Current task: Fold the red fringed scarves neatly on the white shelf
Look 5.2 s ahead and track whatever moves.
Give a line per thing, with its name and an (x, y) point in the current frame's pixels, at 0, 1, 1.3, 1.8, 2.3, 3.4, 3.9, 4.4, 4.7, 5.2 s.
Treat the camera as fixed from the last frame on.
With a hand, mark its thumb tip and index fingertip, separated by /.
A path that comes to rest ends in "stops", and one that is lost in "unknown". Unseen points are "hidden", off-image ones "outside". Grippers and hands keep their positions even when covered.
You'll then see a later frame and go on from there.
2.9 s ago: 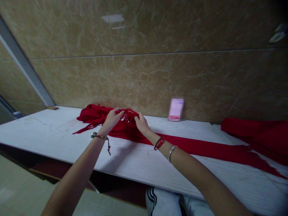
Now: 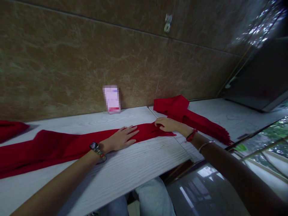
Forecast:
left hand: (137, 140)/(140, 131) (131, 144)/(136, 135) unknown
right hand: (160, 127)/(156, 128) (157, 128)/(153, 128) (161, 133)/(161, 135) (154, 130)/(154, 133) (158, 129)/(159, 131) (155, 121)/(153, 122) (148, 128)/(146, 127) (148, 128)/(148, 128) (152, 127)/(148, 126) (163, 138)/(162, 140)

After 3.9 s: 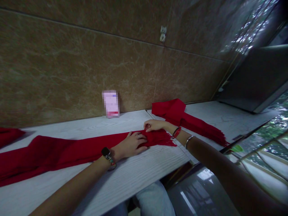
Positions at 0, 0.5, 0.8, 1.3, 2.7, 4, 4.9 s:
long red fringed scarf: (73, 151) (74, 152) (74, 152) (74, 151) (81, 150) (78, 152) (77, 153)
left hand: (147, 146)/(149, 144) (148, 142)/(151, 144) (152, 147)/(157, 143) (153, 151)/(155, 143) (148, 145)/(151, 136) (115, 149)/(121, 148) (115, 148)/(119, 148)
right hand: (147, 131)/(145, 131) (148, 131)/(147, 132) (151, 131)/(147, 130) (163, 141)/(162, 144) (162, 134)/(158, 126) (151, 143)/(146, 141) (153, 141)/(148, 142)

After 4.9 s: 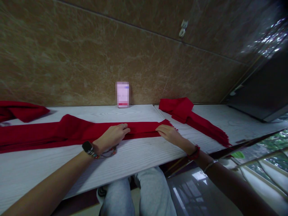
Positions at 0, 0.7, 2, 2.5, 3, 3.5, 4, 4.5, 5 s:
long red fringed scarf: (94, 132) (94, 132) (94, 133) (94, 132) (94, 133) (94, 133) (92, 133) (98, 134) (102, 134)
left hand: (125, 132)/(128, 134) (125, 132)/(127, 133) (119, 135)/(128, 136) (117, 141)/(127, 141) (128, 137)/(132, 128) (128, 137)/(132, 129) (122, 135)/(124, 124) (38, 149)/(42, 134) (25, 145)/(18, 132)
right hand: (158, 132)/(154, 132) (159, 130)/(154, 130) (162, 135)/(156, 135) (164, 137)/(160, 139) (155, 132)/(152, 125) (153, 136)/(150, 126) (134, 135)/(132, 124) (146, 136)/(142, 127) unknown

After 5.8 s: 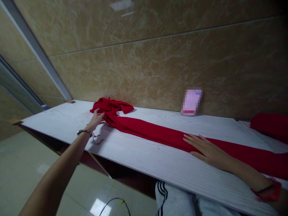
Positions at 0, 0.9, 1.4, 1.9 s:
long red fringed scarf: (154, 133) (149, 132) (149, 134) (148, 136)
left hand: (106, 115)/(103, 109) (96, 120)/(97, 117) unknown
right hand: (190, 153)/(182, 140) (190, 154)/(182, 140) (194, 154)/(186, 141) (198, 153)/(189, 141)

